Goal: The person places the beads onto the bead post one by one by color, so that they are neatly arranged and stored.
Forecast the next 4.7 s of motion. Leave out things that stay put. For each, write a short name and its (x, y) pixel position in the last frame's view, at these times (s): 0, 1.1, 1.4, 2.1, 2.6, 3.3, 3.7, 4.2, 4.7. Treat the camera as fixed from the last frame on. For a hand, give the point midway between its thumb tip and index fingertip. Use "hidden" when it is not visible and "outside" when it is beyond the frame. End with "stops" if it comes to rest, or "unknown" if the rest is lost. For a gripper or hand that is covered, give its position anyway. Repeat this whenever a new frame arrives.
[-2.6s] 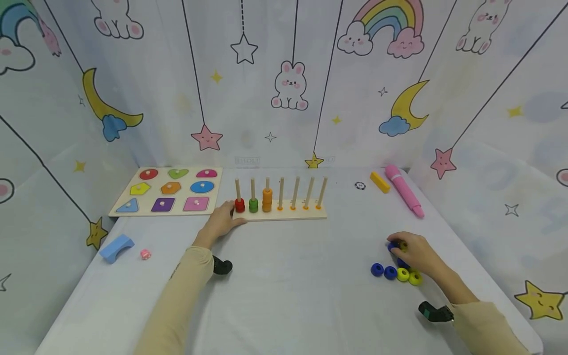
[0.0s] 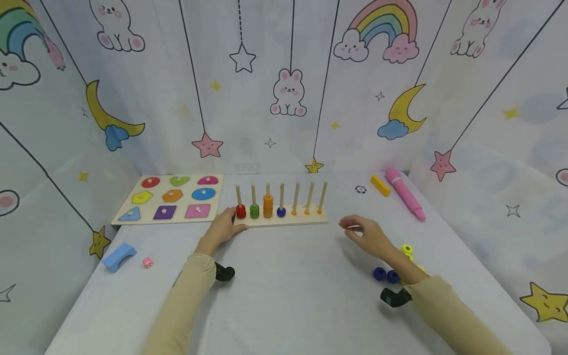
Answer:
blue bead: (380, 273) (372, 260) (343, 241) (288, 183) (282, 207) stops
blue bead: (393, 276) (393, 276) (393, 276) (393, 276) (393, 276) (393, 276) (393, 276) (393, 274) (376, 263)
right hand: (345, 226) (374, 259) (344, 237) (289, 183) (286, 178) (328, 223) (375, 252) (390, 275) (374, 263)

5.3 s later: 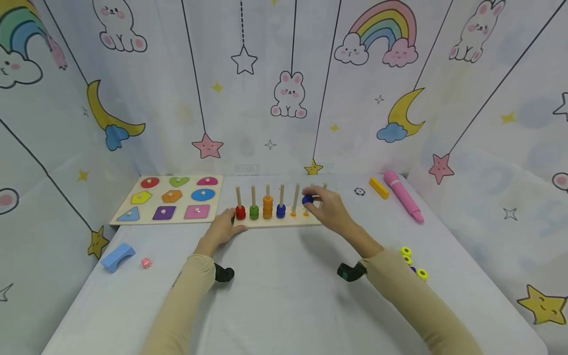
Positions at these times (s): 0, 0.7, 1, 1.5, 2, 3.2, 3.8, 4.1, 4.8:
blue bead: (308, 199) (283, 183) (282, 203) stops
blue bead: (413, 269) (413, 269) (413, 269) (413, 269) (413, 269) (413, 269) (413, 269) (416, 270) (388, 250)
right hand: (305, 200) (280, 180) (288, 182) (329, 221) (380, 248) (400, 274) (429, 273) (414, 270) (386, 249)

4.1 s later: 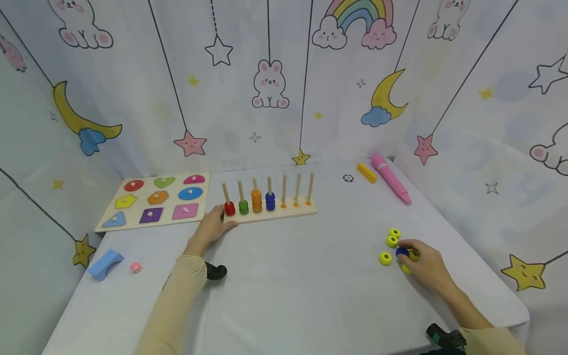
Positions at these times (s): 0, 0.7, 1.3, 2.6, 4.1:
blue bead: (402, 252) (375, 235) (289, 190) (269, 191) (269, 191)
right hand: (402, 252) (374, 234) (288, 190) (299, 188) (397, 228)

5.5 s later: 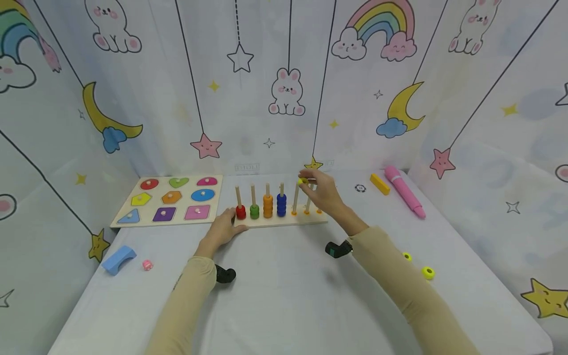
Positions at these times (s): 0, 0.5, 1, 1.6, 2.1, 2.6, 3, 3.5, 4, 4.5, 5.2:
yellow bead: (301, 181) (298, 182) (298, 182) (294, 212) stops
yellow bead: (407, 256) (407, 256) (407, 256) (407, 256) (407, 256) (407, 256) (406, 262) (387, 241) (326, 206) (300, 181) (294, 207)
right hand: (302, 179) (300, 177) (302, 177) (313, 181) (367, 219) (394, 253) (406, 262) (387, 240) (325, 206) (299, 181) (299, 180)

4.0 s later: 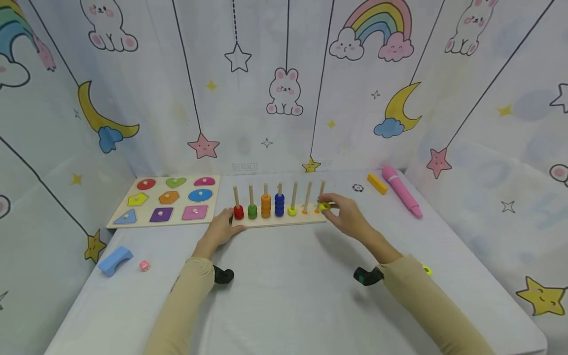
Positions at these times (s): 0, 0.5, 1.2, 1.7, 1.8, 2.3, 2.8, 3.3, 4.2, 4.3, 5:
yellow bead: (324, 206) (298, 181) (292, 208) stops
yellow bead: (393, 273) (393, 273) (393, 273) (393, 273) (393, 273) (393, 273) (394, 273) (361, 251) (300, 181) (298, 182) (293, 202)
right hand: (323, 206) (297, 181) (297, 180) (329, 216) (338, 225) (381, 259) (391, 272) (358, 249) (297, 180) (295, 181) (301, 186)

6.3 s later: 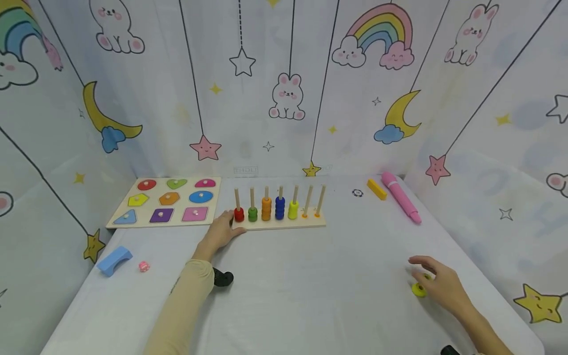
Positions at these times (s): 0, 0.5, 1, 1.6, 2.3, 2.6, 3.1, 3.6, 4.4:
yellow bead: (427, 277) (425, 277) (404, 252) (319, 199) (294, 200) stops
yellow bead: (418, 290) (418, 290) (418, 290) (418, 290) (418, 290) (418, 290) (418, 290) (418, 290) (399, 273)
right hand: (414, 268) (426, 275) (404, 252) (319, 198) (298, 181) (306, 187) (354, 234) (401, 275) (396, 272)

